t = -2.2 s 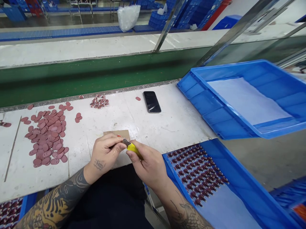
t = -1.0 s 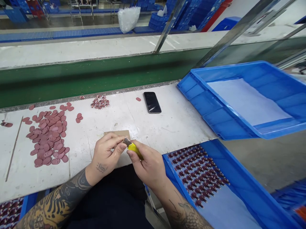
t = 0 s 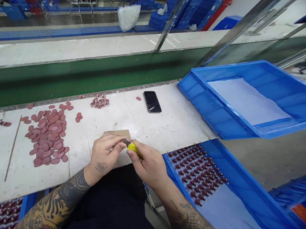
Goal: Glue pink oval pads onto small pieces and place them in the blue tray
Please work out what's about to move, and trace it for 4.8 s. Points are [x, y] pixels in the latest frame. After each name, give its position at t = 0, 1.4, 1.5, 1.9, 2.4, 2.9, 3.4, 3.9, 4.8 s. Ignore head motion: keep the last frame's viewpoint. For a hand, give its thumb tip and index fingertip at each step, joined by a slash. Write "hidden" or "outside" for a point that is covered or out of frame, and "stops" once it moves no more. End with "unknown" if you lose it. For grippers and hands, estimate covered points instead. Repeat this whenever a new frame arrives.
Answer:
yellow utility knife: [133, 148] [133, 149] [133, 149] [133, 150] [144, 137] [156, 151] [159, 136] [156, 129] [156, 129]
left hand: [126, 142]/[129, 139] [125, 145]/[128, 139] [125, 144]/[128, 140] [125, 144]/[126, 144] [117, 146]/[118, 143] [91, 147]/[94, 142] [91, 148]/[95, 144] [91, 148]/[96, 142] [84, 144]/[86, 141]
right hand: [129, 151]/[128, 144] [129, 152]/[128, 145] [129, 152]/[128, 145] [129, 153]/[129, 146] [139, 141]/[138, 136] [157, 155]/[154, 147] [162, 141]/[159, 134] [126, 145]/[125, 127] [118, 138]/[118, 127]

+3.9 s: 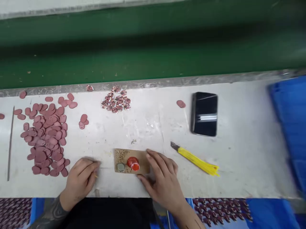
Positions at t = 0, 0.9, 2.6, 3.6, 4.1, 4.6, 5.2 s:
brown cardboard piece with metal cap: [132, 161] [132, 161] [132, 161] [132, 161] hidden hidden [112, 154]
short wooden glue stick: hidden hidden [82, 155] [82, 155] [82, 155] [73, 157] [138, 152]
pink oval pad: hidden hidden hidden hidden [82, 116] [24, 173] [92, 171]
small maroon and silver piece: hidden hidden outside [96, 108] stops
left hand: [93, 168]/[101, 163] [84, 170]/[88, 161] [4, 84]/outside [77, 122]/[85, 121] [78, 119]/[85, 116] [24, 165]/[27, 169] [90, 168]/[94, 172]
right hand: [141, 172]/[145, 152] [132, 166]/[135, 150] [134, 132]/[135, 130] [136, 132]/[133, 126] [88, 176]/[85, 176] [84, 161]/[81, 161] [130, 158]/[131, 158]

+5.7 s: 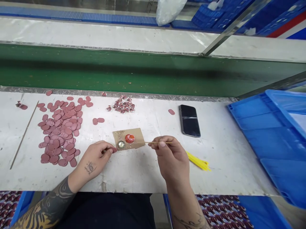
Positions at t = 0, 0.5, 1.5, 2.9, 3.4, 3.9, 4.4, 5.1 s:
short wooden glue stick: [152, 142] [145, 162] [135, 148] [139, 165] [139, 149] [135, 148] [144, 156] [140, 165]
pink oval pad: [113, 151] [114, 164] [121, 167] [124, 163] stops
left hand: [111, 149]/[116, 152] [113, 164]/[116, 158] [120, 167]/[119, 166] [123, 164]/[122, 162] stops
right hand: [159, 141]/[159, 143] [138, 160]/[134, 158] [128, 149]/[127, 147] [131, 163]/[128, 164] [130, 149]/[128, 148] [127, 148]/[127, 147] [133, 155]/[133, 155] [132, 164]/[131, 165]

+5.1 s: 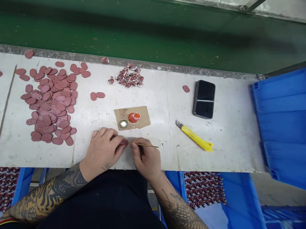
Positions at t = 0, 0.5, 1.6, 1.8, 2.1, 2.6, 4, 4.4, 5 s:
short wooden glue stick: [143, 145] [150, 139] [147, 146] [145, 145] [143, 145] [144, 146] hidden hidden hidden
left hand: [123, 143]/[122, 141] [123, 143]/[122, 141] [123, 143]/[123, 141] [123, 143]/[123, 141] [123, 144]/[123, 140] [123, 144]/[122, 141] [129, 149]/[127, 143] unknown
right hand: [134, 144]/[132, 145] [137, 139]/[137, 138] [137, 145]/[135, 146] [135, 144]/[134, 146] [134, 144]/[132, 146] [134, 145]/[131, 147] [74, 55]/[77, 55] [12, 54]/[14, 52] outside

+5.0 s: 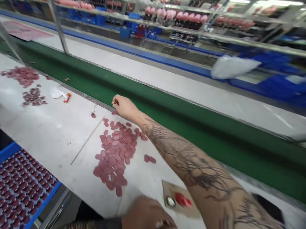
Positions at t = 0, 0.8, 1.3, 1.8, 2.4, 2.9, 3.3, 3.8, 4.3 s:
small maroon and silver piece: [114, 103] outside outside outside outside outside outside outside outside
right hand: [116, 106]/[115, 105] outside outside outside outside outside outside outside outside

